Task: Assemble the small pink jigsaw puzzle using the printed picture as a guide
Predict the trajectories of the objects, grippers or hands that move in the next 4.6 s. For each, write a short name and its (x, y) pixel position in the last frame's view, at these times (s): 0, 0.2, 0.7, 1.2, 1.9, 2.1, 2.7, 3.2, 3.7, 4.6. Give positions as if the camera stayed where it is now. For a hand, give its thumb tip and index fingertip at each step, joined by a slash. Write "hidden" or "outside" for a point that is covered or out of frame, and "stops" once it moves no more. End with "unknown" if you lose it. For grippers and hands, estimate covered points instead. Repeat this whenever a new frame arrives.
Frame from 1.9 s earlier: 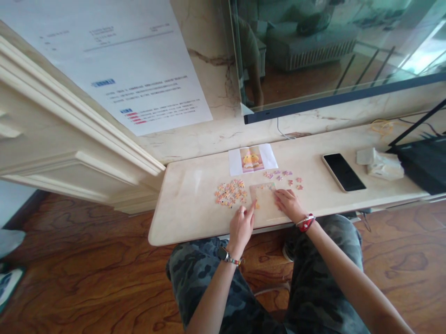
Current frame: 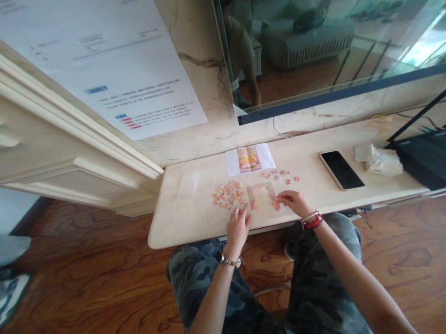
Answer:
small pink puzzle piece: (275, 199) (261, 206) (255, 210) stops
small pink puzzle piece: hidden hidden hidden hidden hidden hidden hidden (274, 173) (265, 172) (289, 191)
left hand: (249, 217)/(248, 205) (249, 217)/(248, 205) (250, 218)/(248, 206) (250, 218)/(252, 207) (249, 221)/(253, 212) (249, 221)/(253, 212) (248, 219)/(249, 208) (246, 210)/(248, 199) (244, 203)/(245, 195) (252, 213)/(252, 202)
right hand: (278, 200)/(277, 200) (264, 208)/(261, 207) (257, 211)/(257, 214) (257, 211)/(255, 213) (258, 210)/(258, 211) (258, 209)/(258, 211) (299, 182)/(297, 178) (290, 179)/(288, 176) (264, 175)/(263, 174) (293, 198)/(290, 190)

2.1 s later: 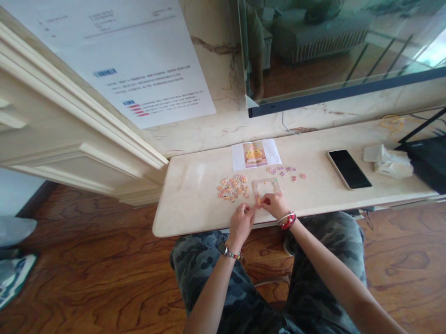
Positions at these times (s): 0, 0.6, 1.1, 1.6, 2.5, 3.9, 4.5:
small pink puzzle piece: hidden hidden (280, 169) (270, 168) (294, 188) hidden hidden
left hand: (253, 215)/(258, 207) (253, 213)/(254, 202) (251, 204)/(253, 193) (249, 197)/(250, 189) (257, 207)/(257, 197) (254, 206)/(252, 194) (254, 198)/(255, 191)
right hand: (263, 204)/(262, 205) (305, 179)/(303, 175) (296, 176)/(294, 173) (269, 171)/(269, 170) (298, 194)/(295, 186) (285, 174)/(284, 171) (297, 171)/(296, 167)

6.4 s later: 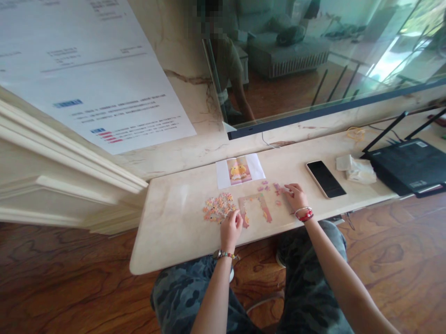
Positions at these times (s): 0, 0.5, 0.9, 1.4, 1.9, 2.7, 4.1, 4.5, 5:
small pink puzzle piece: (286, 190) (279, 194) (274, 218) (271, 220) (274, 225) (281, 220) (271, 222) stops
right hand: (285, 191)/(282, 186) (279, 196)/(278, 194) (278, 220)/(274, 217) (276, 225)/(271, 220) (279, 227)/(275, 225) (284, 224)/(281, 217) (275, 227)/(270, 224) (276, 222)/(269, 217) (271, 219)/(266, 216)

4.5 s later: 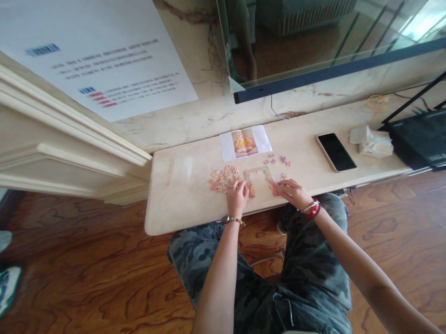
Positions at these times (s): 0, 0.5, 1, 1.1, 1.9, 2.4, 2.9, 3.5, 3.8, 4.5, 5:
small pink puzzle piece: hidden hidden hidden hidden hidden (286, 162) (288, 164) (288, 175) (285, 180) (256, 197) (256, 193)
left hand: (245, 188)/(247, 183) (250, 190)/(250, 180) (248, 193)/(249, 184) (248, 193)/(249, 184) (246, 188)/(246, 178) (246, 187)/(246, 179) (244, 194)/(246, 186) (244, 208)/(246, 199) stops
right hand: (281, 193)/(274, 189) (275, 190)/(270, 187) (275, 192)/(270, 187) (274, 192)/(270, 187) (271, 187)/(268, 184) (282, 174)/(277, 171) (292, 167)/(291, 167) (286, 177)/(286, 177) (285, 181)/(284, 177) (258, 196)/(258, 193) (257, 197)/(256, 193)

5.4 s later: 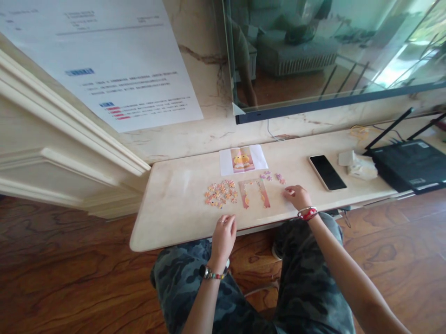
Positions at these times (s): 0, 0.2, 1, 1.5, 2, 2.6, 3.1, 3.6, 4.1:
small pink-purple puzzle piece: (282, 181) (282, 181) (262, 206) (249, 207) (257, 211) (280, 202) (277, 200) (273, 203) (291, 189)
left hand: (234, 223)/(237, 217) (235, 224)/(238, 217) (234, 227)/(237, 220) (234, 221)/(238, 214) (236, 223)/(240, 217) (235, 224)/(238, 217) (244, 218)/(249, 211) (240, 224)/(245, 217) (240, 224)/(244, 217)
right hand: (285, 193)/(285, 191) (285, 184)/(286, 180) (263, 204)/(264, 204) (249, 209)/(249, 210) (257, 210)/(258, 211) (279, 204)/(278, 201) (280, 202)/(277, 201) (277, 204)/(273, 204) (292, 189)/(288, 186)

